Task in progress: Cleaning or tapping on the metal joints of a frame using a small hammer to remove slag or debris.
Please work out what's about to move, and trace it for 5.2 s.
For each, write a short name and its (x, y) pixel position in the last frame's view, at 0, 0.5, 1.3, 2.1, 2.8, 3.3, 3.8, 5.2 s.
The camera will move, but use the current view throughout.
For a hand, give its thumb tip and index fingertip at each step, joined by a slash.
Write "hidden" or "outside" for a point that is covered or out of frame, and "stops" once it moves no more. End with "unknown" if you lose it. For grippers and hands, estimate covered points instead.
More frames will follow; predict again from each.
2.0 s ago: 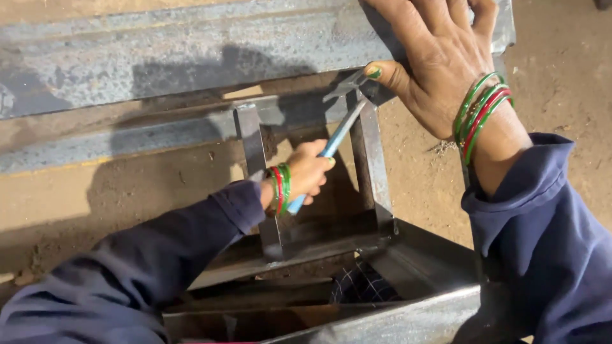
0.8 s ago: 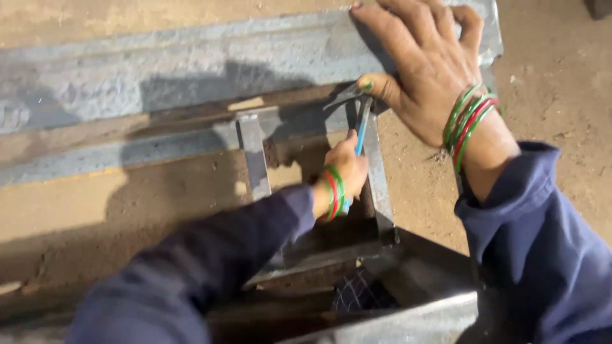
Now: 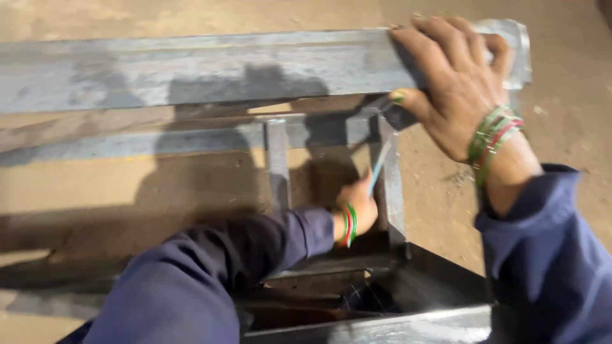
blue metal chisel: (375, 179) (335, 193) (267, 176) (228, 174) (235, 174) hidden hidden hidden
left hand: (369, 195)/(370, 161) (333, 205)/(338, 178) (268, 192)/(264, 157) (237, 175)/(239, 173) (246, 174)/(251, 167) unknown
right hand: (391, 94)/(403, 27) (389, 97)/(402, 31) (389, 101)/(405, 34) (387, 103)/(406, 37) (401, 102)/(411, 35) (377, 108)/(392, 37) (372, 103)/(387, 35) (383, 103)/(397, 39)

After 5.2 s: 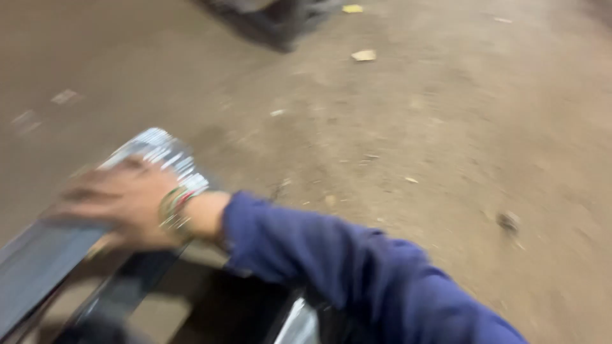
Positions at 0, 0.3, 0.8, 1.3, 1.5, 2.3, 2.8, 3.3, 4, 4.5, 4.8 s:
left hand: (151, 301)/(167, 307) outside outside outside outside outside outside outside outside outside outside
right hand: (100, 258)/(53, 217) (130, 225)/(80, 195) (80, 245)/(45, 198) (85, 238)/(51, 193) (91, 237)/(56, 194) (87, 241)/(50, 197) (92, 239)/(55, 196) (94, 241)/(59, 197) (104, 233)/(64, 197) (120, 224)/(81, 191) (109, 233)/(67, 201)

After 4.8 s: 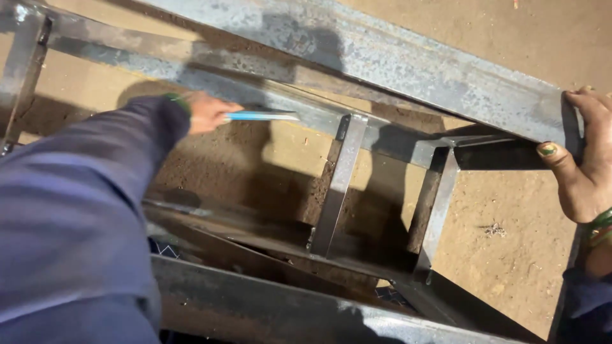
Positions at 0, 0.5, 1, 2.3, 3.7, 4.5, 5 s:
blue metal chisel: (244, 116) (250, 129) (258, 129) (238, 113) (288, 155) (356, 185) (367, 173)
left hand: (231, 120)/(246, 113) (239, 129)/(251, 124) (249, 131)/(260, 122) (230, 119)/(232, 111) (293, 156)/(287, 158) (363, 184)/(359, 174) (373, 172)/(378, 165)

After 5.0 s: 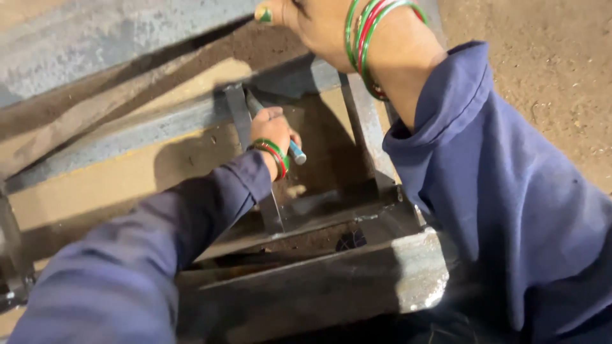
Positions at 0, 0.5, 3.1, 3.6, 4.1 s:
blue metal chisel: (276, 128) (288, 120) (292, 134) (297, 147) (297, 128)
left hand: (280, 123)/(282, 112) (305, 143)/(313, 130) (331, 161)/(324, 157) (313, 167)/(315, 159) (321, 147)/(318, 142)

